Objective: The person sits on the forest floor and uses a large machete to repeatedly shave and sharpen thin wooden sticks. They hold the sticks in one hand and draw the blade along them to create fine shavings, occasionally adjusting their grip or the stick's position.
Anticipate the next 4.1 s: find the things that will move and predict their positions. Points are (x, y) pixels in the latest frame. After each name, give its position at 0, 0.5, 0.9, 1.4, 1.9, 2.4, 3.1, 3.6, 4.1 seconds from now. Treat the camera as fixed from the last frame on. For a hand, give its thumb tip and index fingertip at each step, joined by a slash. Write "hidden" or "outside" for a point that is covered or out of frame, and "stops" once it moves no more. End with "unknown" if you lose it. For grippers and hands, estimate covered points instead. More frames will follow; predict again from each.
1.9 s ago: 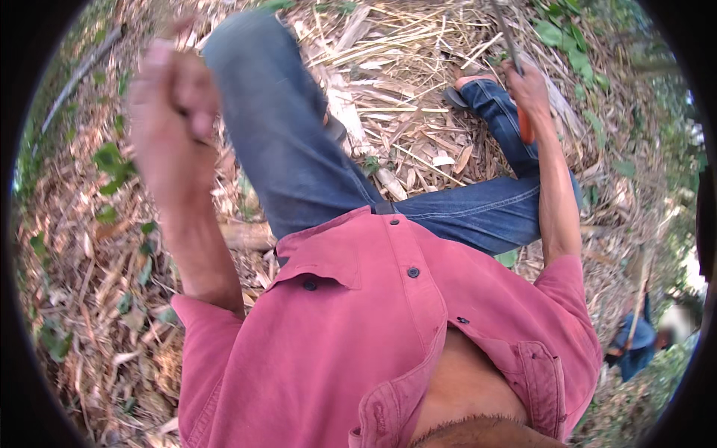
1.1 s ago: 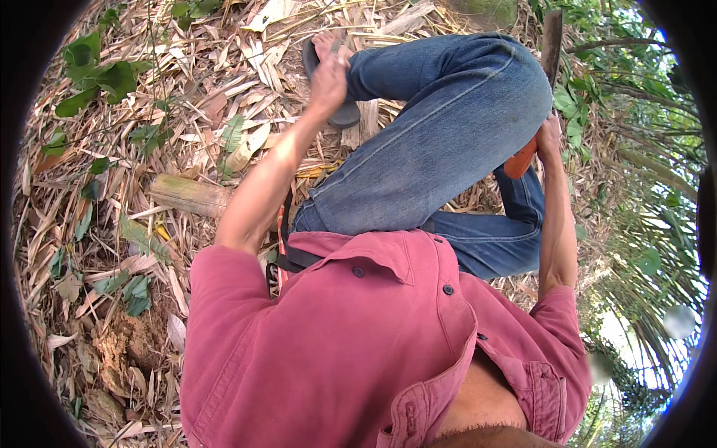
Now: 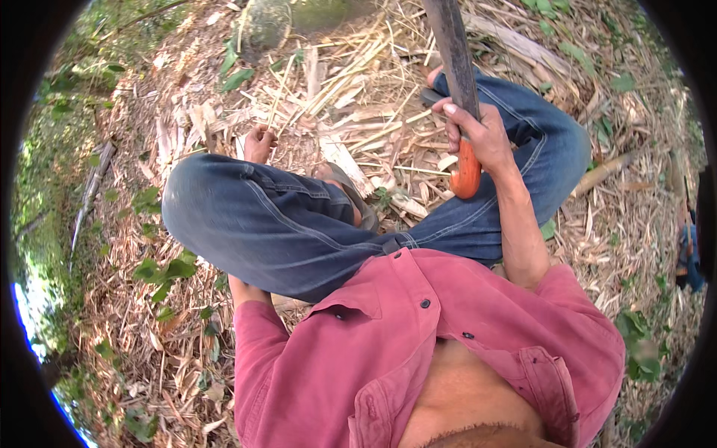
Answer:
machete with orange handle: (459, 73) (445, 85) (438, 84) (443, 90) (468, 82) (487, 83) (475, 73) (471, 72) (451, 73)
left hand: (270, 128)/(271, 128) (274, 132)/(271, 131) (286, 138)/(284, 135) (248, 70)/(247, 63) outside outside/(293, 1) (297, 113)/(296, 110) (289, 102)/(285, 101) (261, 47)/(255, 49)
right hand: (449, 106)/(437, 112) (437, 109)/(426, 112) (429, 109)/(420, 113) (429, 101)/(416, 108) (453, 92)/(433, 91) (473, 89)/(452, 85) (457, 91)/(441, 90) (457, 93)/(440, 91) (440, 103)/(425, 103)

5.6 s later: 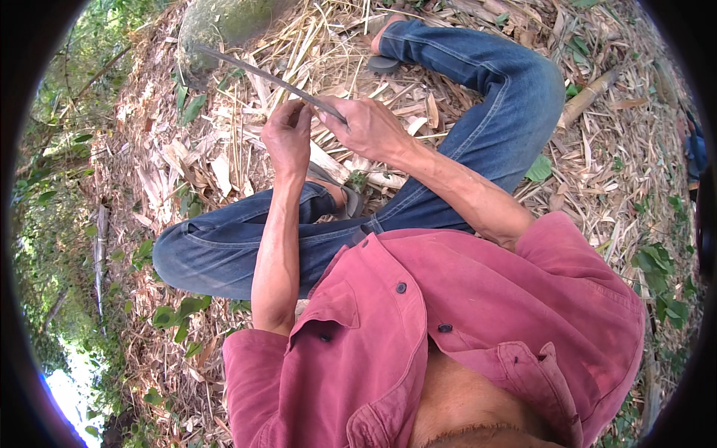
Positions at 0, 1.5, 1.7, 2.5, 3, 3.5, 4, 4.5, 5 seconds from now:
machete with orange handle: (289, 87) (297, 94) (296, 98) (300, 77) (295, 82) (295, 85) (284, 99) (300, 119) (305, 114)
thin wooden stick: (307, 109) (299, 103) (299, 104) (304, 99) (302, 100) (299, 103) (277, 104) stops
left hand: (308, 107)/(303, 104) (300, 109)/(297, 103) (301, 109)/(296, 104) (306, 102)/(301, 99) (304, 105)/(299, 100) (299, 108)/(296, 102) (274, 108)/(272, 105) (275, 114)/(274, 113) (284, 108)/(280, 107)
right hand: (325, 117)/(318, 98) (325, 122)/(318, 103) (325, 122)/(317, 107) (328, 114)/(321, 100) (327, 118)/(323, 106) (326, 122)/(327, 115) (319, 128)/(320, 123) (333, 139)/(328, 132) (331, 130)/(332, 127)

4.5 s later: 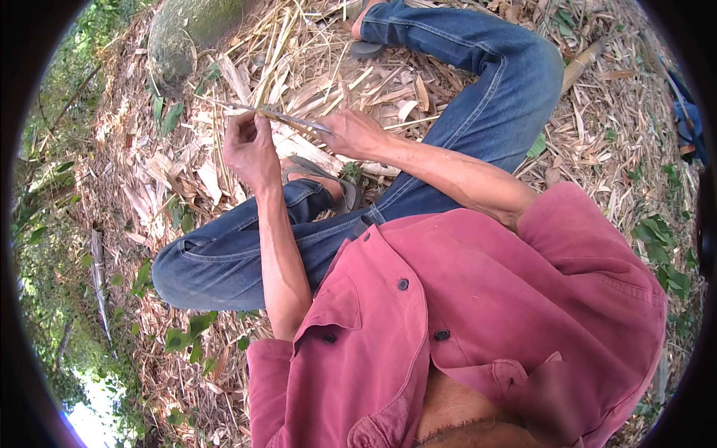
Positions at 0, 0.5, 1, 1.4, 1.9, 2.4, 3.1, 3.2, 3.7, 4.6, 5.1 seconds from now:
machete with orange handle: (286, 118) (290, 111) (301, 120) (316, 122) (309, 126) (272, 68) outside outside (247, 56) outside (237, 65)
thin wooden stick: (262, 111) (265, 107) (269, 122) (273, 131) (272, 136) (236, 93) (226, 79) (202, 81) (234, 21) (209, 43) (211, 33)
left hand: (259, 117)/(258, 115) (268, 109)/(263, 108) (249, 126)/(246, 131) (240, 145)/(237, 145) (258, 171)/(261, 177) (236, 139)/(250, 151) (231, 141)/(250, 152) (220, 133)/(240, 139) (246, 66)/(265, 65) (228, 95)/(255, 88) (230, 92)/(258, 81)
right hand: (323, 135)/(316, 127) (319, 124)/(319, 121) (333, 135)/(329, 133) (351, 133)/(352, 132) (331, 136)/(338, 126) (321, 55)/(323, 51) outside outside (303, 37)/(299, 24) outside (297, 33)/(275, 22)

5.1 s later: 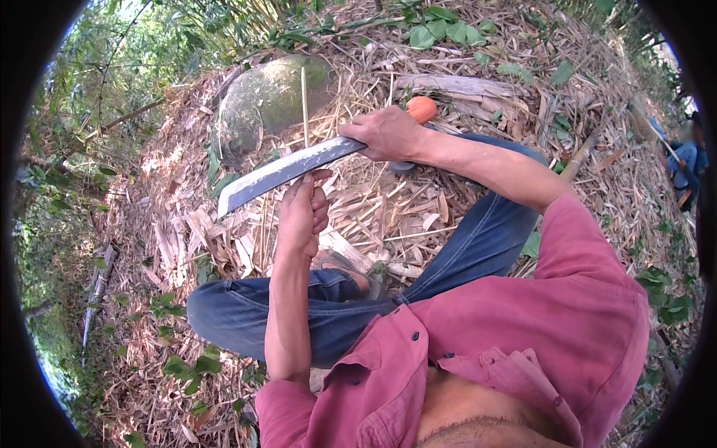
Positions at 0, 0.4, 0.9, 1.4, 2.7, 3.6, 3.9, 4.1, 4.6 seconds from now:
machete with orange handle: (314, 157) (322, 118) (370, 48) (329, 153) (342, 98) (349, 98) (329, 151) (353, 85) (334, 155)
thin wooden stick: (306, 125) (300, 125) (315, 138) (312, 130) (304, 136) (310, 145) (318, 137) (327, 150) (314, 135)
left hand: (311, 175)/(330, 174) (305, 173)/(323, 166) (314, 186)/(330, 180) (310, 179)/(315, 167) (310, 178)/(316, 161) (314, 182)/(322, 166) (320, 186)/(326, 171) (327, 187)/(335, 170) (312, 183)/(317, 161)
right hand: (360, 144)/(347, 132) (365, 104)/(357, 98) (412, 61)/(406, 57) (378, 144)/(364, 130) (390, 100)/(383, 91) (391, 106)/(387, 100) (373, 142)/(364, 133) (394, 98)/(389, 96) (381, 143)/(369, 130)

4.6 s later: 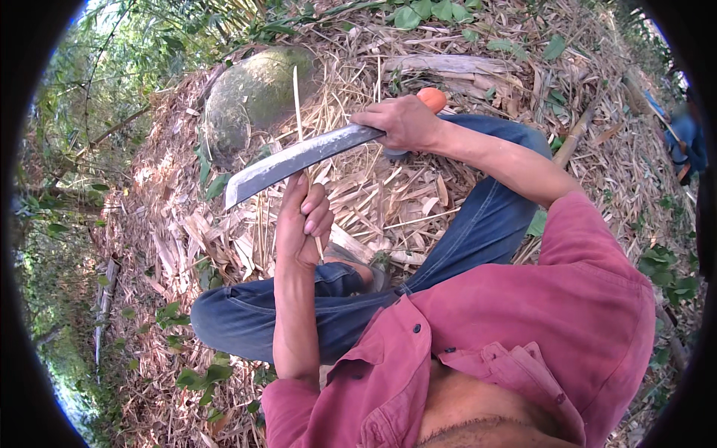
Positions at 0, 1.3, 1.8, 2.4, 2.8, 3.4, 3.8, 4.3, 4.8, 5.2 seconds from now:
machete with orange handle: (323, 147) (343, 126) (353, 73) (321, 126) (319, 94) (297, 144) (347, 33) (306, 127) (366, 39) (351, 103)
thin wooden stick: (299, 129) (272, 173) (340, 153) (312, 120) (291, 121) (295, 127) (301, 126) (296, 133) (290, 145) (286, 137)
left hand: (302, 179)/(305, 155) (310, 173)/(309, 165) (293, 188)/(292, 181) (306, 172)/(315, 177) (290, 170)/(303, 173) (296, 173)/(304, 184) (300, 184)/(313, 196) (300, 183)/(312, 197) (286, 201)/(300, 212) (285, 190)/(297, 195)
right hand: (371, 130)/(357, 117) (352, 166)/(341, 160) (390, 112)/(377, 100) (363, 141)/(368, 130) (357, 133)/(370, 122) (346, 142)/(354, 128) (380, 67)/(389, 65) (358, 127)/(365, 115) (391, 68)/(401, 66) (404, 116)/(411, 106)

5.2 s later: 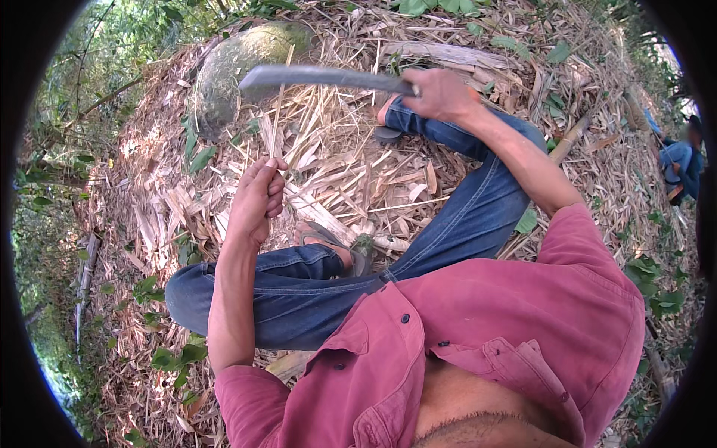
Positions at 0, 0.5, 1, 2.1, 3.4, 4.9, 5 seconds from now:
machete with orange handle: (350, 78) (307, 118) (310, 118) (304, 137) (310, 130) (350, 54) (338, 58)
thin wooden stick: (279, 106) (291, 106) (293, 105) (292, 98) (303, 102) (293, 114) (273, 128)
left hand: (272, 161)/(284, 167) (284, 164)/(294, 175) (284, 163)/(291, 175) (284, 155)/(292, 154) (288, 169)/(295, 167) (282, 165)/(295, 161) (275, 156)/(288, 150)
right hand: (404, 97)/(411, 88) (360, 123)/(369, 113) (364, 125)/(374, 113) (358, 143)/(366, 128) (362, 135)/(371, 122) (379, 87)/(387, 87) (360, 99)/(369, 106)

